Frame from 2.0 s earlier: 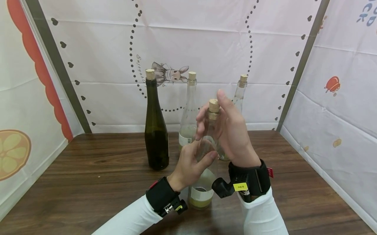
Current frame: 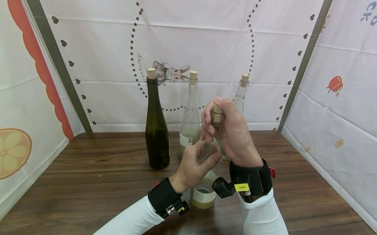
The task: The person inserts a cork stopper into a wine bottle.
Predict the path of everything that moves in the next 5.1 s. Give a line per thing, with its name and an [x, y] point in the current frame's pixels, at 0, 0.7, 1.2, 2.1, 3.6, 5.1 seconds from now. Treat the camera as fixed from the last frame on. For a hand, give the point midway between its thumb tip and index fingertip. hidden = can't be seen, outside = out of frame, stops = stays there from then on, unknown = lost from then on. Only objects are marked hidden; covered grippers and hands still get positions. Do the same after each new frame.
clear glass wine bottle: [208, 161] [208, 161] [208, 160] [193, 148] [119, 110] [124, 123]
cork stopper: [218, 110] [217, 110] [217, 108] [194, 91] [85, 39] [113, 71]
left hand: [209, 153] [208, 153] [209, 149] [193, 138] [116, 97] [120, 108]
right hand: [206, 112] [204, 111] [202, 107] [207, 105] [206, 137] [209, 144]

